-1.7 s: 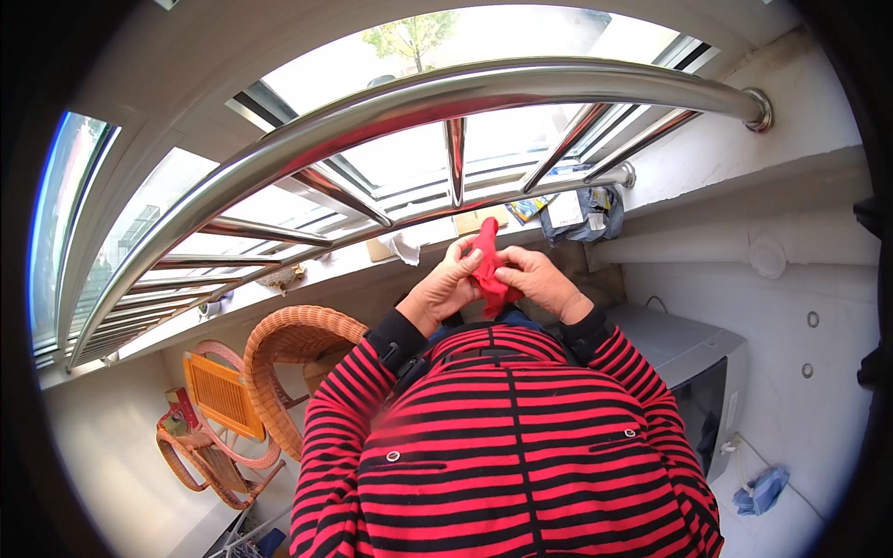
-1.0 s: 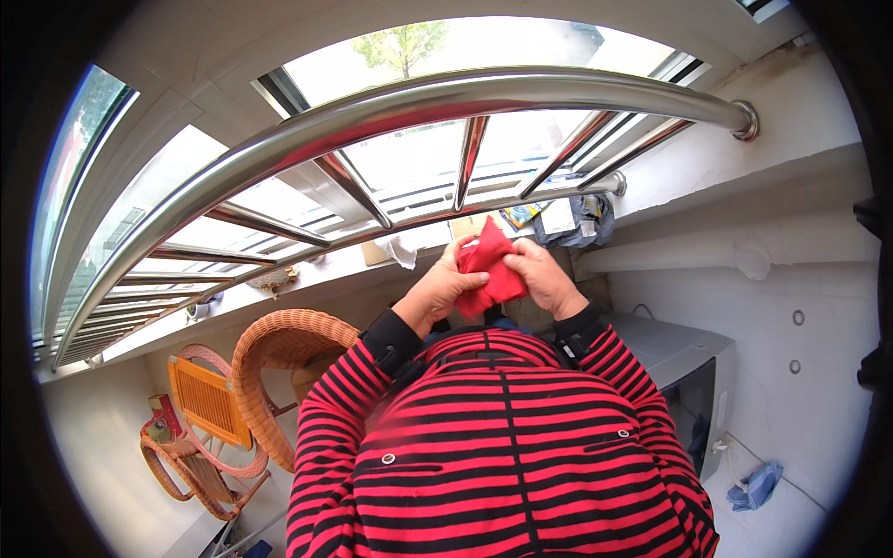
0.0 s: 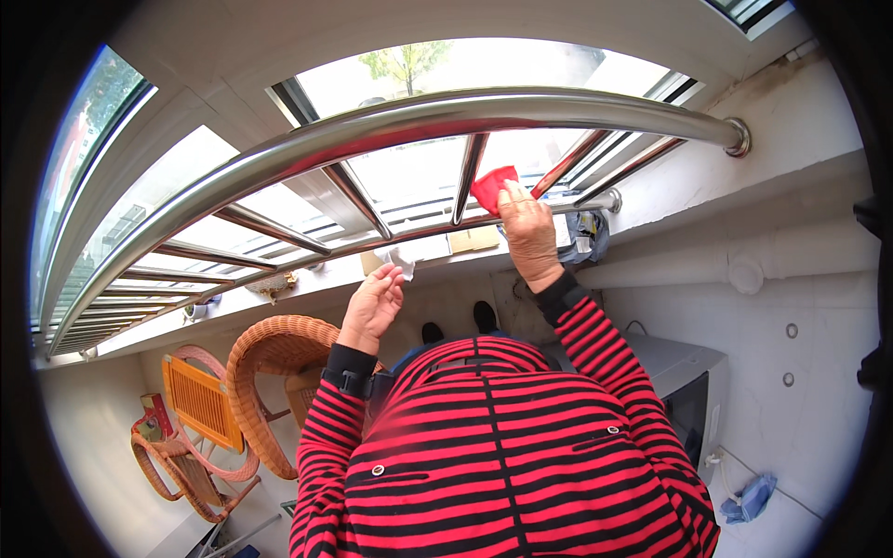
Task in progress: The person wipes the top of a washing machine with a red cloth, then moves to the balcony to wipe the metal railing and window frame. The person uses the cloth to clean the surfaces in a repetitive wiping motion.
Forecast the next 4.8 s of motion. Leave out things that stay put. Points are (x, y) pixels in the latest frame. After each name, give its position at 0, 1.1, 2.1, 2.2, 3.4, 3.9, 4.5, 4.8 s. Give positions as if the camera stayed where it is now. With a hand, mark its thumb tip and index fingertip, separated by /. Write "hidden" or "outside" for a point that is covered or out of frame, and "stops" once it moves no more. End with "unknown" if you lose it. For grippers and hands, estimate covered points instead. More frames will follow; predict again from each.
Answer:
red cloth: (493, 188) (572, 235) (533, 244) (542, 245) (575, 238) (723, 118) (570, 86) (371, 103)
left hand: (387, 276)/(390, 265) (369, 298)/(371, 287) (371, 293)/(373, 281) (372, 292)/(374, 280) (383, 275)/(385, 263) (371, 284)/(372, 273) (380, 284)/(381, 275) (369, 285)/(369, 275)
right hand: (505, 217)/(503, 197) (587, 239)/(579, 223) (542, 248)/(533, 235) (555, 247)/(546, 233) (594, 248)/(583, 227) (716, 129)/(723, 105) (531, 136)/(542, 73) (353, 167)/(324, 113)

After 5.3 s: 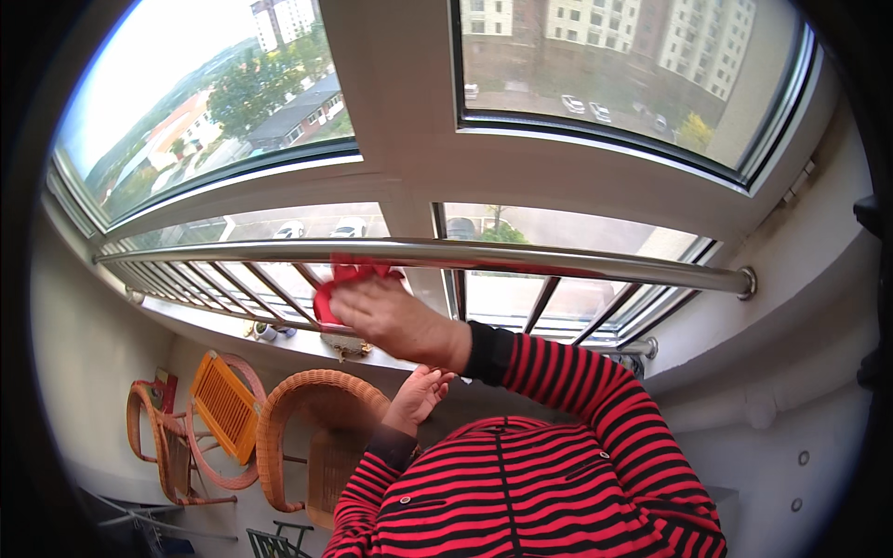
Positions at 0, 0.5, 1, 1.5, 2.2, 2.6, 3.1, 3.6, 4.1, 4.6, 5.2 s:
red cloth: (349, 294) (420, 335) (443, 353) (445, 361) (192, 236) (219, 238) (282, 239) (380, 244) (474, 249) (580, 259) (700, 270)
left hand: (436, 372)/(438, 362) (401, 340)/(430, 322) (383, 368)/(440, 333) (426, 358)/(443, 343) (196, 247)/(176, 240) (226, 243)/(209, 237) (290, 242)/(276, 230) (392, 242)/(381, 229) (491, 251)/(483, 232) (591, 275)/(593, 239) (704, 287)/(717, 265)
right hand: (360, 322)/(340, 299) (436, 312)/(425, 321) (454, 321)/(435, 324) (470, 375)/(442, 339) (648, 246)/(645, 223) (634, 241)/(632, 228) (636, 238)/(636, 226) (632, 241)/(634, 233) (627, 244)/(632, 237) (666, 264)/(670, 245) (736, 330)/(741, 313)

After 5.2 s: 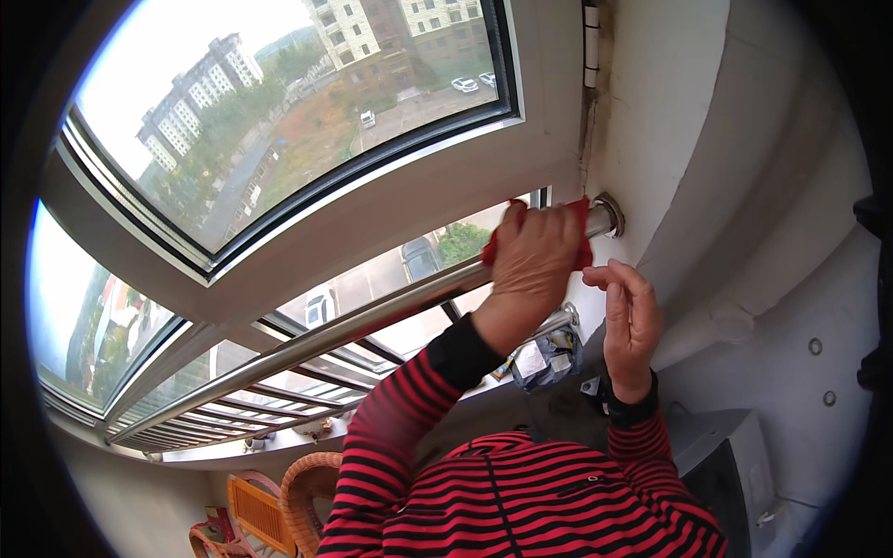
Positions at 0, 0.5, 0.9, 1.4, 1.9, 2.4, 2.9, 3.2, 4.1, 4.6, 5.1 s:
red cloth: (544, 232) (556, 228) (419, 293) (277, 355) (209, 383) (185, 388) (179, 393) (194, 386) (314, 333) (389, 295) (376, 309)
left hand: (560, 246)/(563, 213) (566, 251)/(579, 208) (424, 305)/(429, 265) (290, 362)/(267, 336) (212, 379)/(208, 371) (183, 386)/(180, 384) (178, 388)/(172, 390) (195, 382)/(187, 383) (345, 326)/(328, 310) (430, 305)/(415, 269) (419, 352)/(415, 330)
right hand: (611, 286)/(606, 263) (599, 280)/(589, 257) (536, 265)/(524, 249) (441, 246)/(442, 228) (456, 239)/(458, 225) (468, 235)/(467, 220) (470, 233)/(469, 221) (466, 234)/(464, 221) (444, 252)/(442, 236) (433, 249)/(434, 236) (358, 325)/(363, 294)

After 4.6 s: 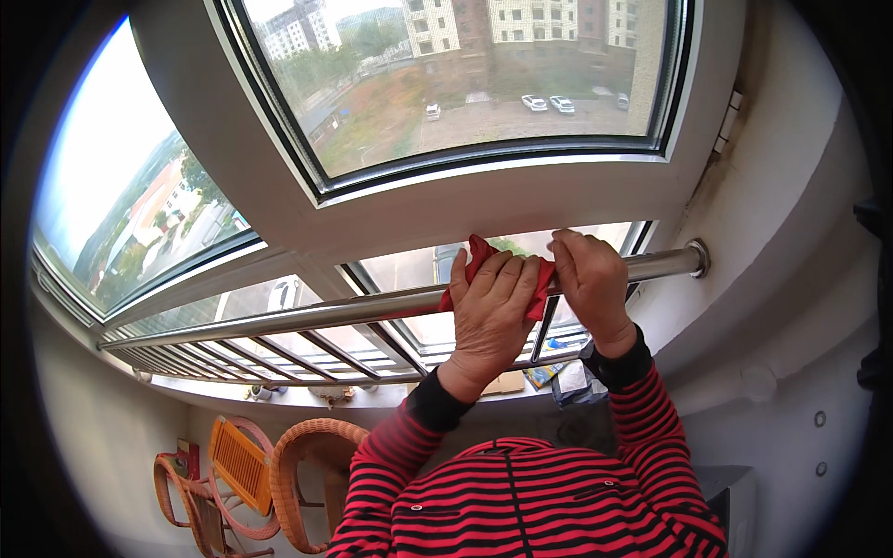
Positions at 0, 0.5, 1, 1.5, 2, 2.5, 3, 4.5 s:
red cloth: (498, 276) (487, 285) (495, 293) (633, 275) (626, 270) (466, 300) (542, 292) (293, 307)
left hand: (533, 295)/(533, 258) (511, 338)/(516, 315) (383, 284)/(375, 295) (381, 286)/(376, 298) (381, 283)/(379, 298) (385, 283)/(384, 295) (321, 305)/(315, 293) (440, 543)/(418, 534)
right hand: (555, 244)/(557, 233) (472, 294)/(479, 267) (450, 306)/(467, 269) (616, 271)/(621, 246) (629, 259)/(633, 245) (428, 305)/(431, 274) (534, 293)/(515, 260) (270, 310)/(268, 291)

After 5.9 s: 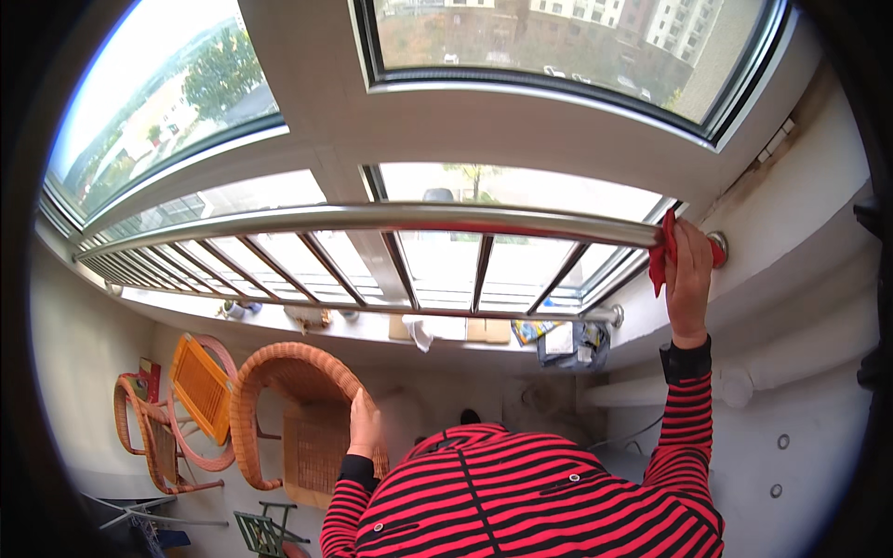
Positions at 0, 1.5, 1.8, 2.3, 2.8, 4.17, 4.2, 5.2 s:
red cloth: (677, 252) (639, 135) (688, 156) (382, 80) (373, 80) (425, 97) (441, 100) (627, 181)
left hand: (378, 410)/(358, 385) (325, 195)/(324, 211) (328, 196)/(325, 212) (338, 193)/(336, 204) (346, 190)/(340, 204) (325, 190)/(325, 205) stops
right hand: (666, 251)/(675, 223) (630, 156)/(623, 115) (690, 169)/(688, 138) (412, 86)/(378, 76) (354, 134)/(319, 133) (387, 157)/(376, 153) (409, 157)/(398, 154) (600, 188)/(591, 182)

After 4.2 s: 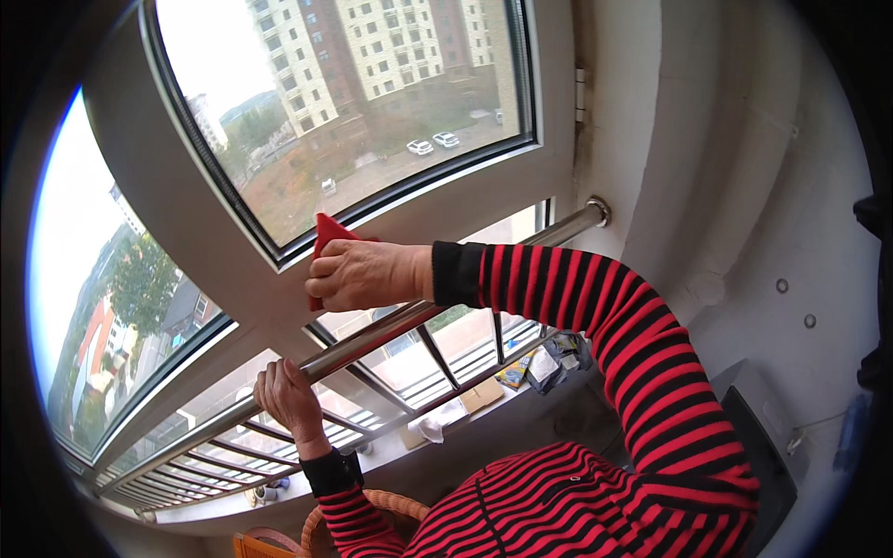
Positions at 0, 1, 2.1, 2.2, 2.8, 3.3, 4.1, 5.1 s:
red cloth: (329, 251) (495, 218) (592, 177) (594, 177) (332, 397) (169, 438) (144, 433) (209, 371)
left hand: (288, 358)/(293, 370) (292, 359)/(295, 367) (295, 361)/(297, 369) (295, 362)/(297, 368) (330, 412)/(336, 371) (158, 437)/(152, 429) (149, 433)/(131, 419) (218, 378)/(190, 362)
right hand: (331, 304)/(323, 307) (479, 238)/(470, 238) (567, 197)/(563, 192) (568, 197)/(564, 193) (345, 397)/(335, 384) (393, 311)/(386, 302) (409, 318)/(397, 311) (385, 333)/(378, 322)

